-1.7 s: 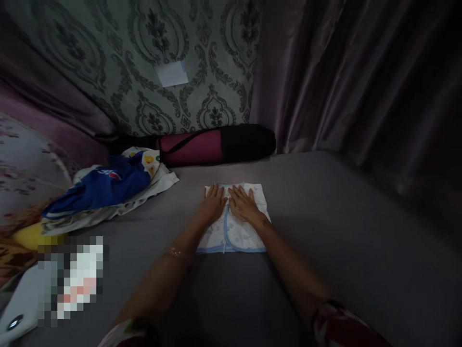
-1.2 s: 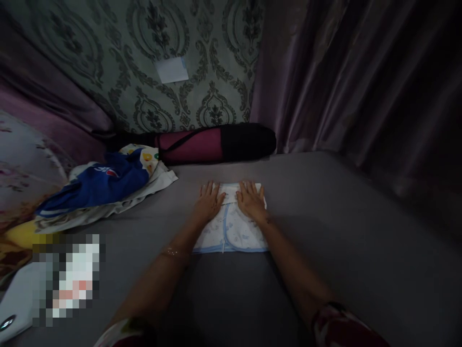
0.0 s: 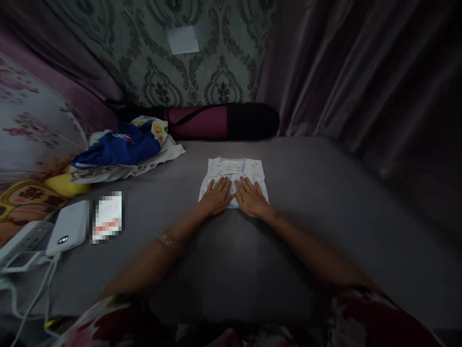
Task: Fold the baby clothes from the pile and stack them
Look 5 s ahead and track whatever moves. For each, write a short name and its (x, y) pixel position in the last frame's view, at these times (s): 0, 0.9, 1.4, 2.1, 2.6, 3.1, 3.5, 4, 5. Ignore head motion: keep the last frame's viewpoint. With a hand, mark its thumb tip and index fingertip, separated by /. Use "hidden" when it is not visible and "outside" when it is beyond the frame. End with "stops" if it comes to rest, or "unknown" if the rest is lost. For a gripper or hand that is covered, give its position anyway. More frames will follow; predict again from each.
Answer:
white baby shirt with blue trim: (235, 182) (234, 186) (232, 184) (239, 215) (238, 199) (238, 190) (238, 191) (236, 192) (234, 194)
left hand: (232, 196)/(231, 184) (206, 208)/(209, 210) (210, 202)/(217, 198) (200, 242)/(220, 232) (205, 194)/(208, 194) (209, 182)/(211, 179) (207, 180)/(206, 182) (233, 189)/(233, 179) (228, 186)/(223, 177)
right hand: (236, 195)/(236, 183) (268, 211)/(257, 209) (263, 203)/(250, 196) (291, 240)/(268, 233) (270, 192)/(264, 190) (264, 179)/(263, 177) (265, 179)/(268, 181) (238, 191)/(235, 179) (239, 187)/(239, 177)

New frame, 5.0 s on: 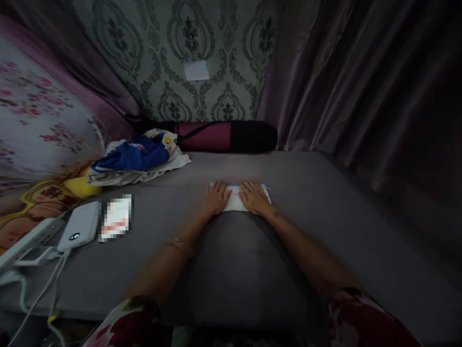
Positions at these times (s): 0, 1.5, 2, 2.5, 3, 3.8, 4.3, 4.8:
left hand: (230, 193)/(226, 185) (209, 191)/(211, 184) (208, 190)/(211, 185) (208, 187)/(211, 185) (205, 185)/(209, 181) (219, 196)/(220, 190) (221, 198)/(221, 189) (218, 190)/(220, 187)
right hand: (240, 194)/(240, 186) (226, 196)/(226, 186) (223, 195)/(223, 187) (211, 197)/(212, 187) (210, 193)/(212, 183) (235, 194)/(236, 185) (245, 189)/(247, 181) (250, 192)/(251, 185)

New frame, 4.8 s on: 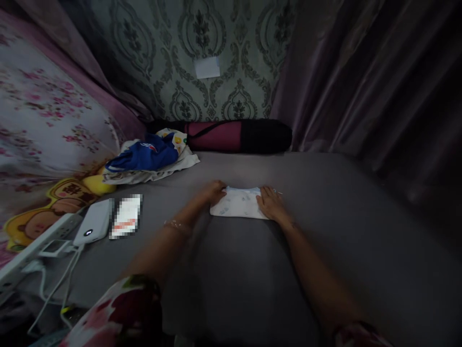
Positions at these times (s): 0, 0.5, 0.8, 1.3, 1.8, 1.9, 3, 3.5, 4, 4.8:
white baby shirt with blue trim: (242, 202) (244, 203) (247, 203) (249, 217) (244, 200) stops
left hand: (225, 193)/(227, 189) (225, 194)/(226, 190) (226, 190)/(226, 186) (218, 196)/(221, 194) (212, 205)/(222, 202) (210, 209)/(222, 206) (239, 200)/(238, 191) (238, 196)/(236, 187) (237, 198)/(236, 190) (228, 195)/(226, 188)
right hand: (259, 197)/(261, 189) (268, 195)/(267, 191) (269, 194)/(266, 187) (282, 205)/(277, 200) (278, 208)/(266, 206) (280, 212)/(266, 209) (242, 203)/(240, 191) (247, 200)/(248, 188) (245, 201)/(247, 191) (256, 197)/(263, 189)

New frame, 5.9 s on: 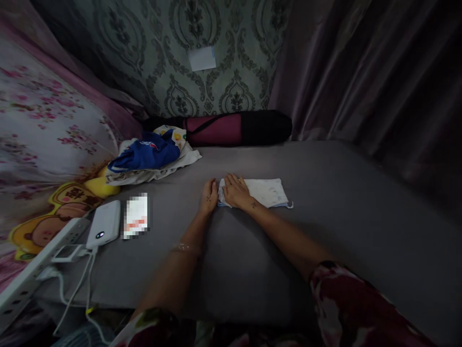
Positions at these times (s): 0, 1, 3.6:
white baby shirt with blue trim: (253, 193) (253, 193) (388, 205)
left hand: (214, 183)/(217, 179) (234, 195)/(236, 187) (358, 200)/(354, 185)
right hand: (224, 188)/(225, 178) (244, 190)/(245, 181) (441, 210)/(431, 207)

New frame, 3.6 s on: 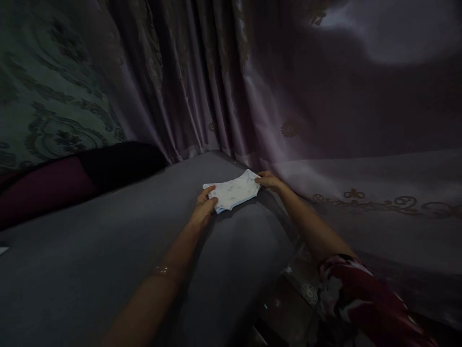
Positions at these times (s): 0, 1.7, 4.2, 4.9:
white baby shirt with blue trim: (234, 192) (207, 214) stops
blue Pepsi T-shirt: outside outside (42, 237) (58, 275)
left hand: (217, 199)/(214, 186) (169, 241)/(169, 245) unknown
right hand: (255, 181)/(253, 181) (190, 212)/(190, 213) (125, 203)/(113, 211) (75, 261)/(85, 234)

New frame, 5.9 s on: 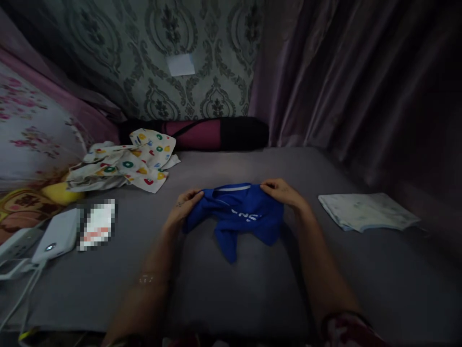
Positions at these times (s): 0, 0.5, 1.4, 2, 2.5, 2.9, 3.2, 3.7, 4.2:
blue Pepsi T-shirt: (237, 216) (237, 217) (208, 183) (202, 141) (215, 160) (223, 148) (218, 147) (226, 156) (227, 154)
left hand: (206, 193)/(205, 193) (208, 196)/(207, 192) (115, 115)/(121, 114) (120, 70)/(132, 72) (156, 71)/(159, 73) (164, 77)/(170, 80) (160, 69)/(169, 74) (158, 78)/(164, 83) (132, 72)/(146, 77)
right hand: (261, 188)/(258, 192) (253, 189)/(252, 189) (274, 118)/(265, 119) (262, 71)/(257, 76) (273, 66)/(267, 78) (272, 77)/(268, 86) (274, 74)/(270, 81) (269, 80)/(269, 85) (276, 68)/(278, 69)

